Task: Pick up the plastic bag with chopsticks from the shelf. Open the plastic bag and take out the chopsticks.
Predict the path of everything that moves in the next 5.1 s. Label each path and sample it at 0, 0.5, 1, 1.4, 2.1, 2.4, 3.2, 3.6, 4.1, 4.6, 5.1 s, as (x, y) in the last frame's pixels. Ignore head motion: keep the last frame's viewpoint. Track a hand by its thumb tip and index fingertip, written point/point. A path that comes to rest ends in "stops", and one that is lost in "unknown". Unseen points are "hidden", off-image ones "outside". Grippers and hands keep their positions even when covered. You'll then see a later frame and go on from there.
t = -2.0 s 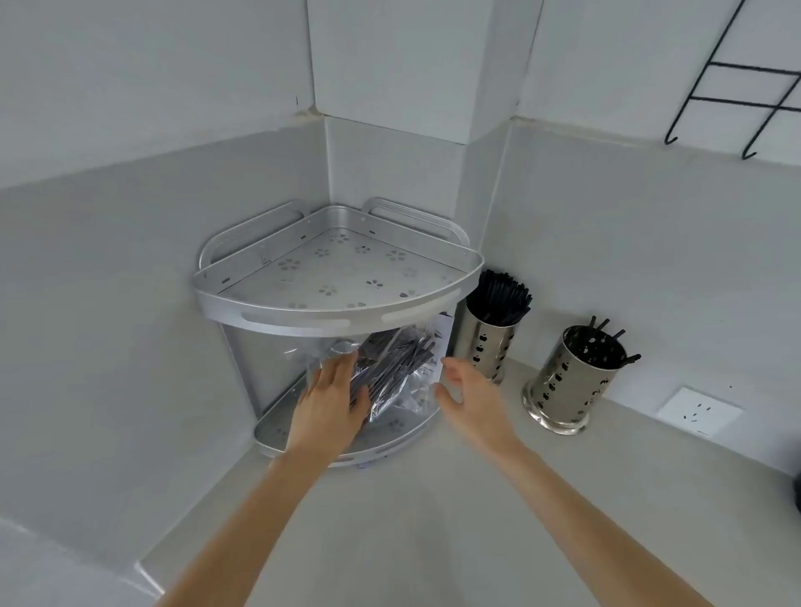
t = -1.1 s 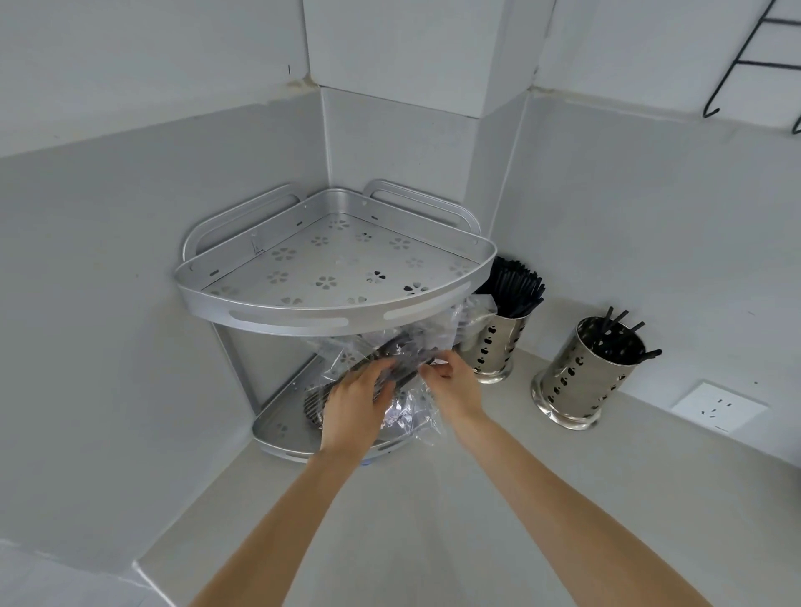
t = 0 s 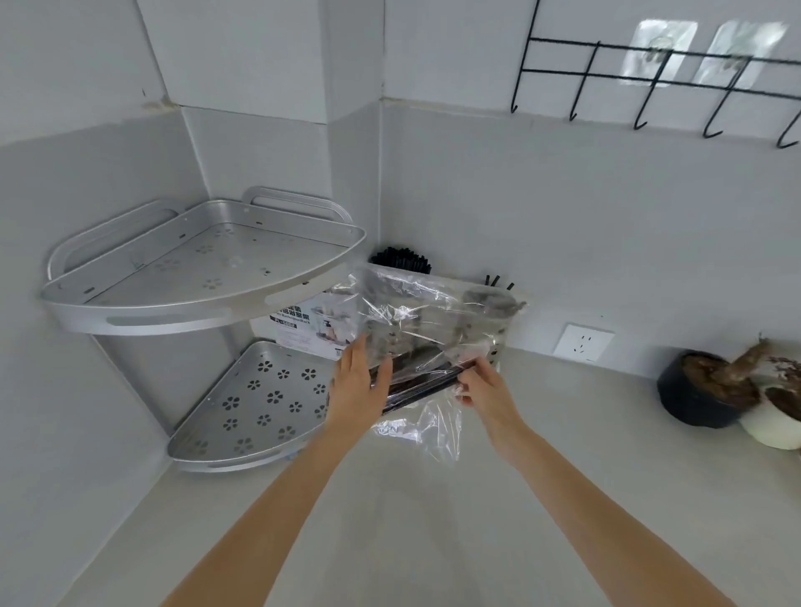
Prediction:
clear plastic bag: (419, 344) (459, 380) (483, 392) (483, 394) (474, 397) (471, 367) (435, 415) (439, 420) (470, 416) (461, 406) (490, 383)
bundle of black chopsticks: (416, 379) (456, 424) (469, 437) (461, 432) (458, 435) (447, 396) (449, 443) (447, 446) (444, 436) (439, 442) (476, 426)
left hand: (387, 359)/(364, 332) (411, 355)/(386, 350) (424, 342)/(428, 347) (431, 339)/(439, 337) (463, 334)/(481, 330) (456, 285)/(474, 291) (481, 302)/(498, 298) (474, 331)/(488, 312) (441, 305)/(452, 303) (428, 306)/(434, 304) (417, 309)/(423, 304)
right hand: (460, 376)/(448, 371) (525, 406)/(518, 402) (551, 429)/(541, 417) (568, 399)/(581, 377) (499, 323)/(509, 290) (527, 269)/(506, 270) (467, 309)/(460, 297) (468, 306)/(465, 302) (474, 309)/(470, 324) (479, 359)/(475, 362) (519, 320)/(514, 319)

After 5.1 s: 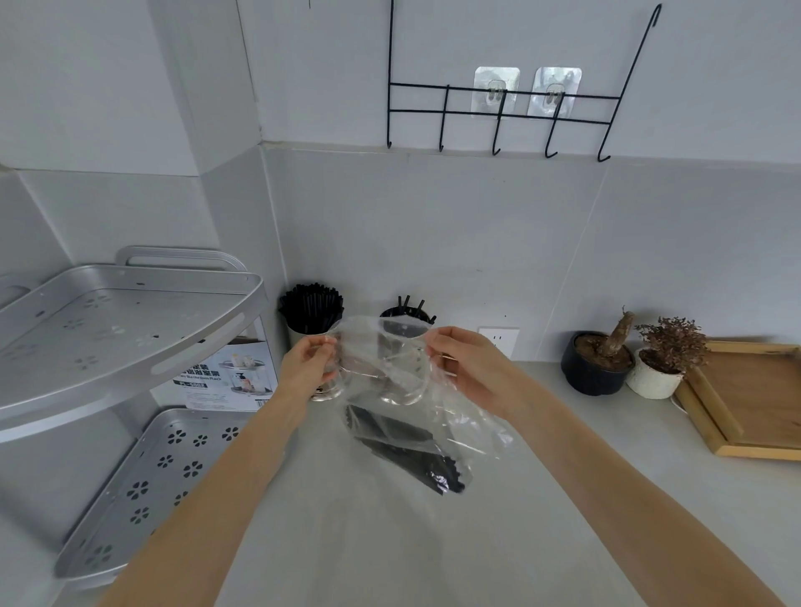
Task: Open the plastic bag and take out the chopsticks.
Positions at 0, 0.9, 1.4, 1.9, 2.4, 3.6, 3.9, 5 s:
clear plastic bag: (411, 403) (403, 382) (397, 382) (397, 379) (393, 383) (386, 351) stops
bundle of black chopsticks: (404, 448) (401, 417) (395, 427) (407, 408) (403, 415) stops
left hand: (330, 344)/(337, 338) (394, 376)/(397, 345) (384, 365)/(391, 344) (375, 369)/(388, 348) (382, 369)/(389, 361) (345, 356)/(358, 356) (347, 352)/(356, 353) (364, 380)/(375, 385)
right hand: (423, 339)/(419, 339) (440, 306)/(442, 306) (403, 341)/(404, 341) (404, 307)/(405, 308) (406, 294)/(407, 295) (444, 371)/(469, 348) (438, 378)/(463, 357) (441, 406)/(470, 378)

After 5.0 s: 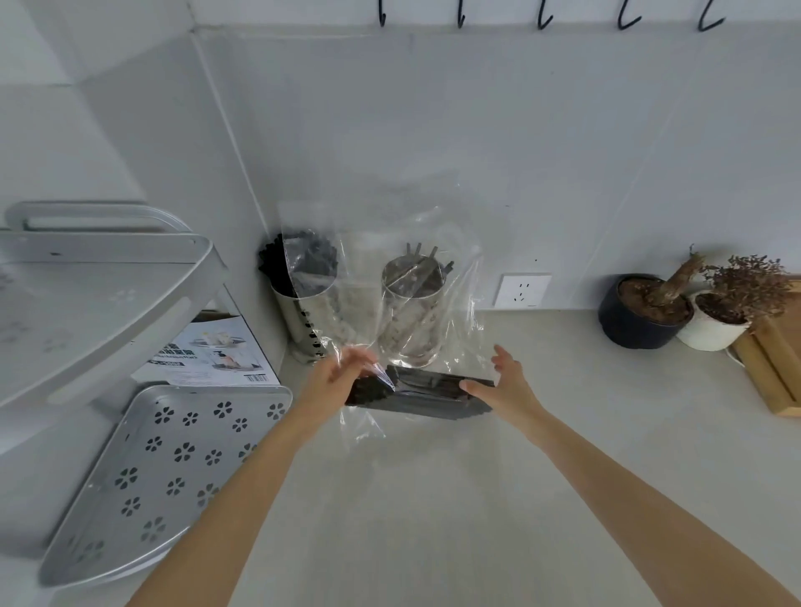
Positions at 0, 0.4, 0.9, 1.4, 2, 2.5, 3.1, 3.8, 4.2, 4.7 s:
clear plastic bag: (394, 319) (413, 300) (416, 279) (444, 269) (440, 250) (421, 253) (416, 273) (396, 311) (380, 284) (390, 253)
bundle of black chopsticks: (419, 393) (436, 396) (426, 377) (433, 358) (436, 320) (430, 330) (488, 305) (444, 310) (428, 325) (433, 308)
left hand: (366, 356)/(380, 365) (362, 320)/(380, 337) (350, 301)/(376, 303) (365, 319)/(376, 310) (361, 309)/(364, 319) (367, 322)/(372, 326) (375, 325)/(377, 330) (386, 355)/(394, 344) (342, 306)/(362, 321) (364, 268)/(365, 211)
right hand: (461, 380)/(494, 341) (466, 412)/(477, 372) (466, 431)/(463, 345) (453, 414)/(462, 343) (455, 381)/(475, 326) (438, 394)/(453, 347) (456, 349)/(472, 324) (429, 368)/(444, 329) (425, 378)/(433, 350) (429, 358)/(428, 327)

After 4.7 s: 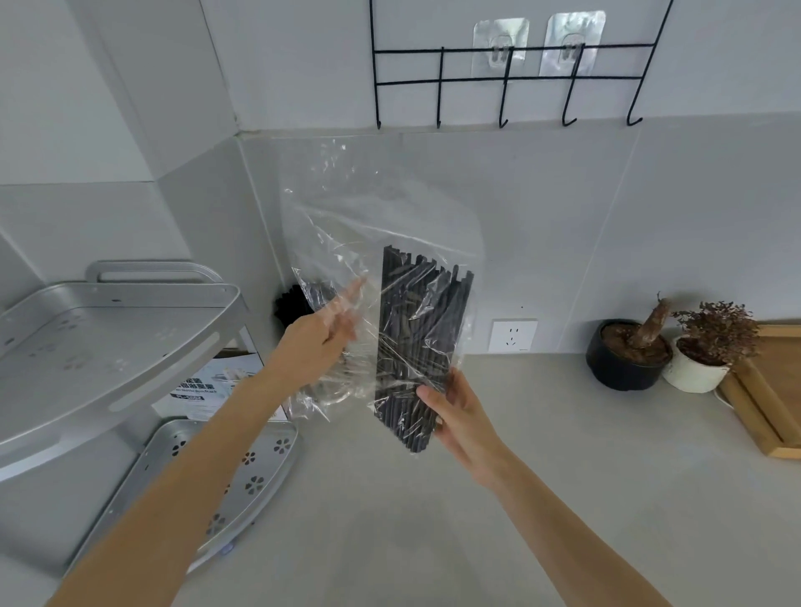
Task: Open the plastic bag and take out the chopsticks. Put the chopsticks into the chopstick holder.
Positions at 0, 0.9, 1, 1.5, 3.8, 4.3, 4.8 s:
clear plastic bag: (382, 298) (368, 310) (371, 300) (352, 304) hidden hidden (381, 243)
bundle of black chopsticks: (418, 344) (379, 362) (376, 364) (343, 357) hidden hidden (401, 272)
left hand: (359, 310)/(361, 265) (353, 307)/(360, 317) (357, 303)/(357, 312) (333, 284)/(351, 286) unknown
right hand: (416, 388)/(416, 362) (378, 387)/(379, 371) (371, 388)/(376, 369) (381, 348)/(366, 351) unknown

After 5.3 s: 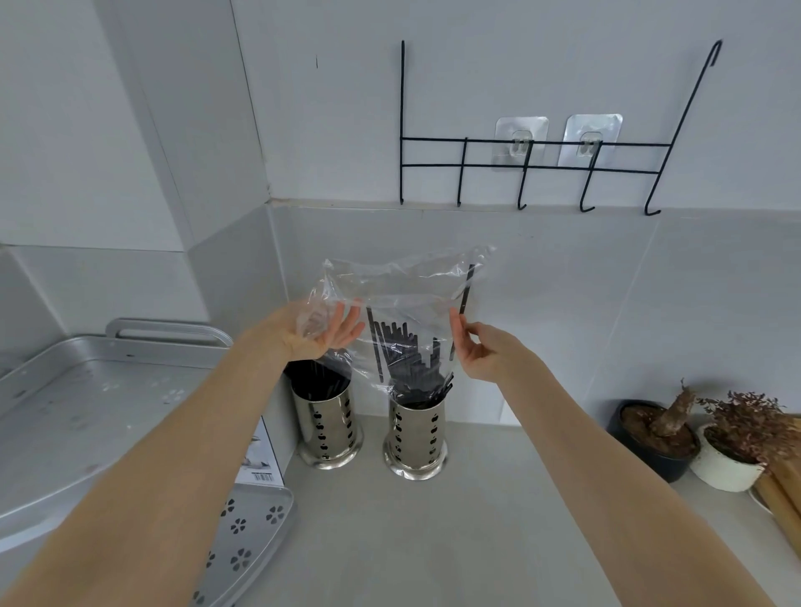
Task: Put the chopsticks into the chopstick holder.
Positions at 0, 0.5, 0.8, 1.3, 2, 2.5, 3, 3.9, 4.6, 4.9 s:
clear plastic bag: (394, 313) (411, 312) (404, 318) (401, 307) (406, 293) (401, 273) (391, 272) (378, 261) (374, 215) (382, 259)
bundle of black chopsticks: (412, 365) (419, 386) stops
left hand: (338, 296)/(358, 311) (351, 297)/(372, 314) (339, 295)/(367, 315) (336, 281)/(366, 302) (333, 269)/(360, 287) (307, 238)/(353, 264) (294, 248)/(337, 267) (291, 238)/(335, 254) (277, 213)/(329, 224) (314, 253)/(365, 278)
right hand: (461, 321)/(457, 317) (482, 318)/(477, 313) (480, 332)/(471, 338) (477, 313)/(465, 313) (488, 295)/(475, 293) (500, 267)/(484, 266) (497, 290)/(485, 271) (431, 371)/(430, 372) (440, 386)/(443, 355) (467, 338)/(455, 345)

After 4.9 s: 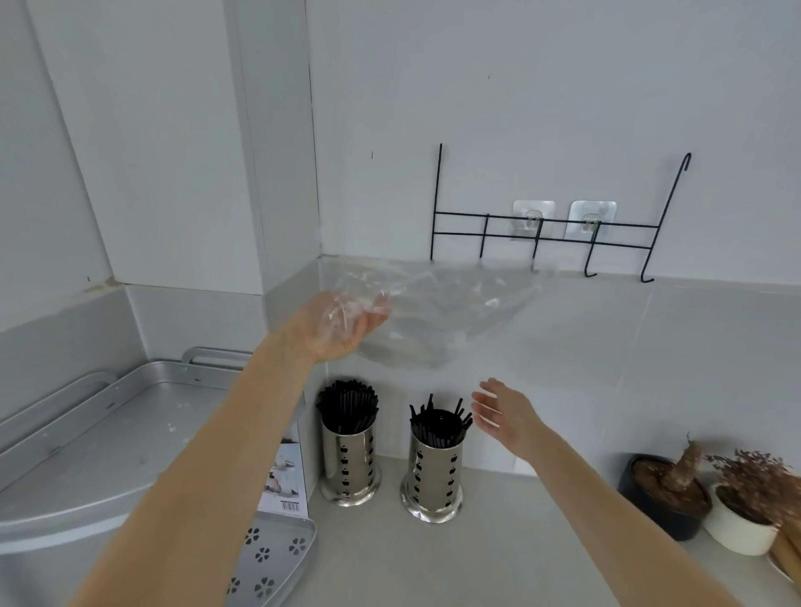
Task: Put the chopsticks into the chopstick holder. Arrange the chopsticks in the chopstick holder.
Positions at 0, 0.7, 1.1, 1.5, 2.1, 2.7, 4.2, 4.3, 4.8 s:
clear plastic bag: (425, 307) (455, 435) (456, 541) outside outside outside stops
left hand: (365, 300)/(407, 321) (404, 445)/(415, 432) (374, 519)/(377, 536) (357, 580)/outside (353, 606)/(343, 589) (417, 454)/(393, 436) (425, 402)/(437, 398) (430, 400)/(433, 387) (438, 438)/(410, 394)
right hand: (487, 379)/(475, 385) (547, 454)/(550, 441) (547, 558)/(553, 541) outside/(532, 595) outside (481, 459)/(490, 441) (451, 411)/(439, 401) (451, 405)/(445, 391) (431, 438)/(453, 407)

